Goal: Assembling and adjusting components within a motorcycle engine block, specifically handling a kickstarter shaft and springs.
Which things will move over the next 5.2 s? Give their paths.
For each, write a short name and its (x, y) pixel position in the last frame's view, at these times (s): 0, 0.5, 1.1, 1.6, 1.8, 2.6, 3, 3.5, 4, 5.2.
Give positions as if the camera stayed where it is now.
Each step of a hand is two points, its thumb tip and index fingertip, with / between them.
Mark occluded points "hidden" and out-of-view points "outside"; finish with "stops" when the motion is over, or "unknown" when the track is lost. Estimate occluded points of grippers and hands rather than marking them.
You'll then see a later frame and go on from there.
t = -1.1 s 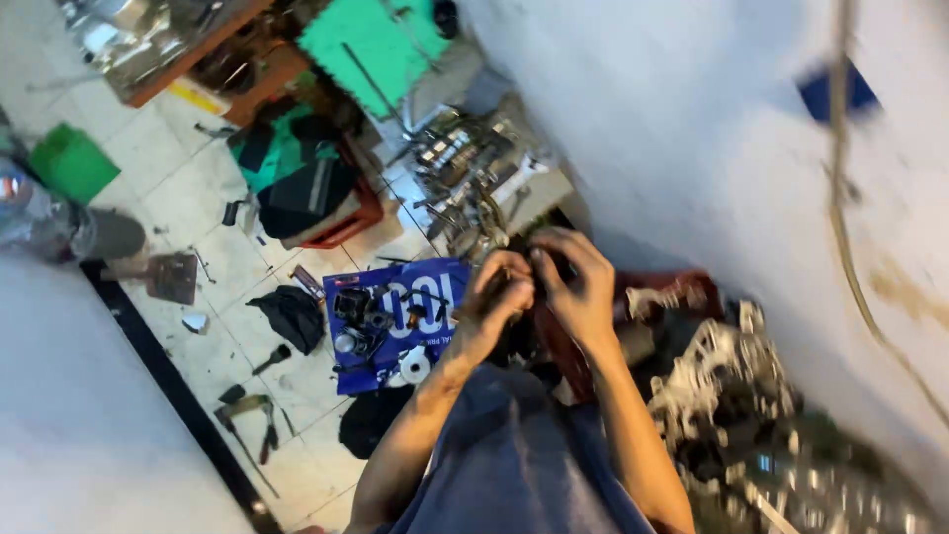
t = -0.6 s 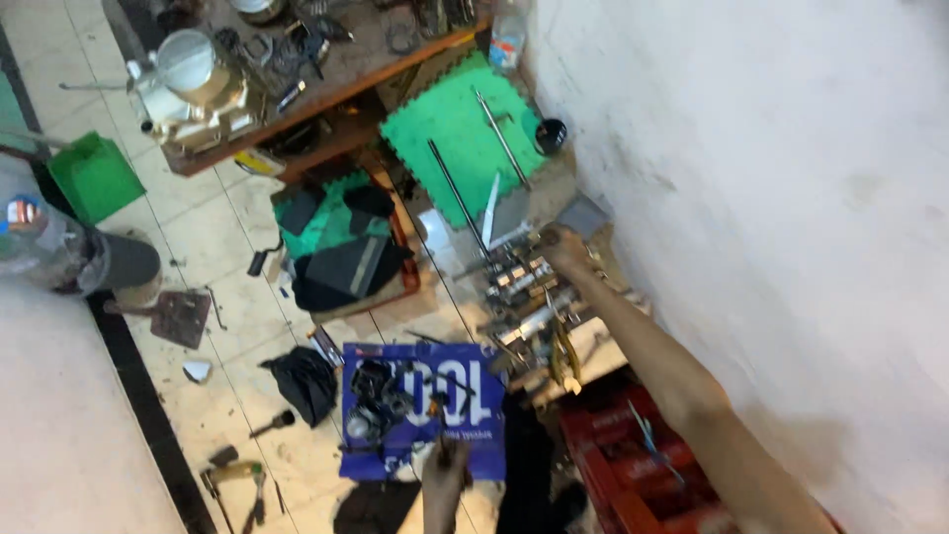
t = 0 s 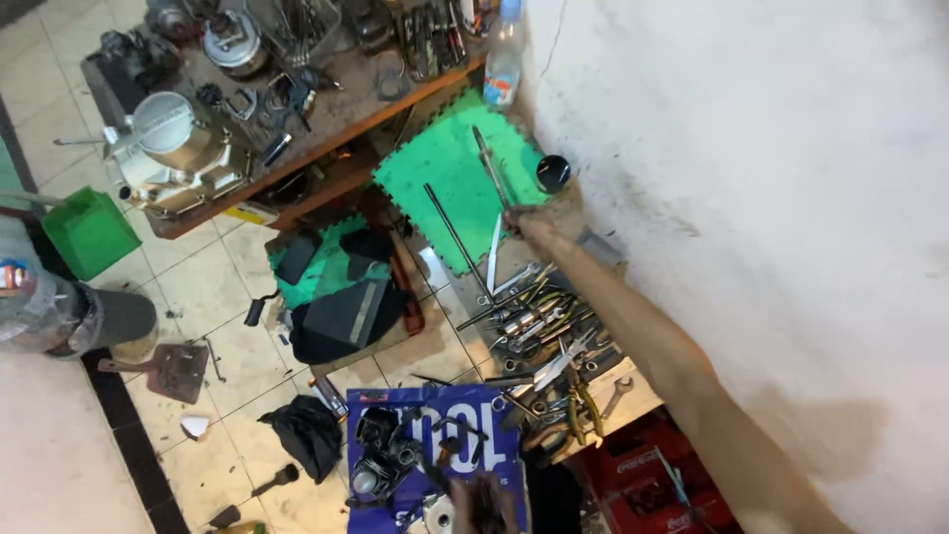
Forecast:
long steel shaft with hooked bracket: (494, 178) hidden hidden hidden hidden outside hidden outside outside outside
gear shift arm with spring: (463, 472) (477, 378) (587, 371) (581, 339) (598, 353) (560, 303) (536, 296) (510, 239) (583, 284) (724, 439)
left hand: (441, 467)/(477, 449) (432, 355)/(537, 370) (529, 379)/(571, 364) (475, 362)/(561, 333) (485, 380)/(572, 340) (502, 318)/(539, 317) (493, 331)/(508, 318) (436, 254)/(467, 282) (468, 280)/(526, 269) (601, 424)/(604, 355)
right hand: (509, 212)/(506, 214) (565, 403)/(569, 394) (598, 470)/(605, 462) (572, 451)/(591, 455) (569, 446)/(584, 452) outside/(672, 505) outside/(675, 466) (652, 467)/(667, 453) (632, 457)/(649, 445) (618, 440)/(641, 444)

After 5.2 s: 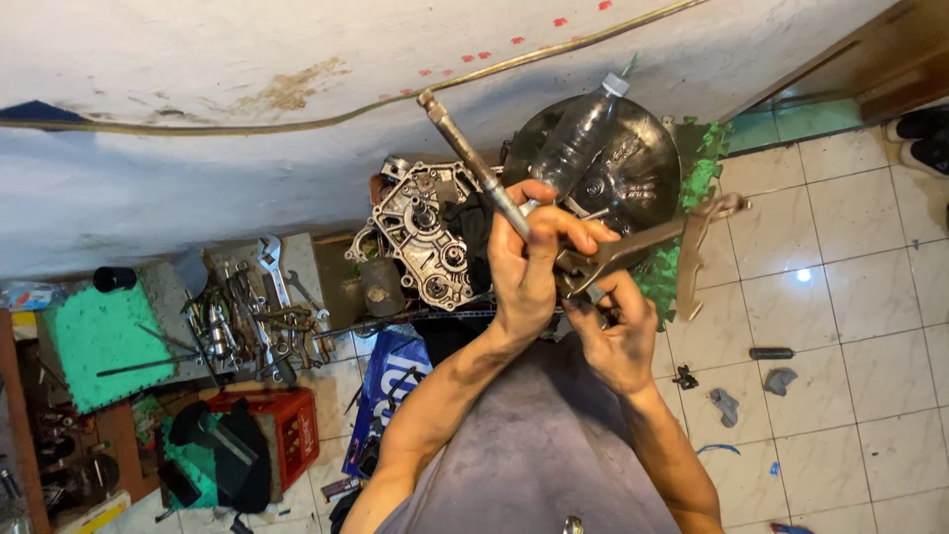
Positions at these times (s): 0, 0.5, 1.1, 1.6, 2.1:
long steel shaft with hooked bracket: (509, 211) (506, 231) (505, 208) (507, 225) (513, 227)
gear shift arm with spring: (641, 243) (668, 282) (640, 239) (666, 237) (670, 243)
left hand: (537, 228)/(549, 195) (510, 272)/(553, 233) (535, 227)/(543, 201) (575, 282)/(558, 228) (569, 279)/(557, 239)
right hand: (570, 295)/(589, 296) (587, 324)/(595, 307) (570, 302)/(580, 299) (573, 310)/(580, 282) (574, 311)/(579, 290)

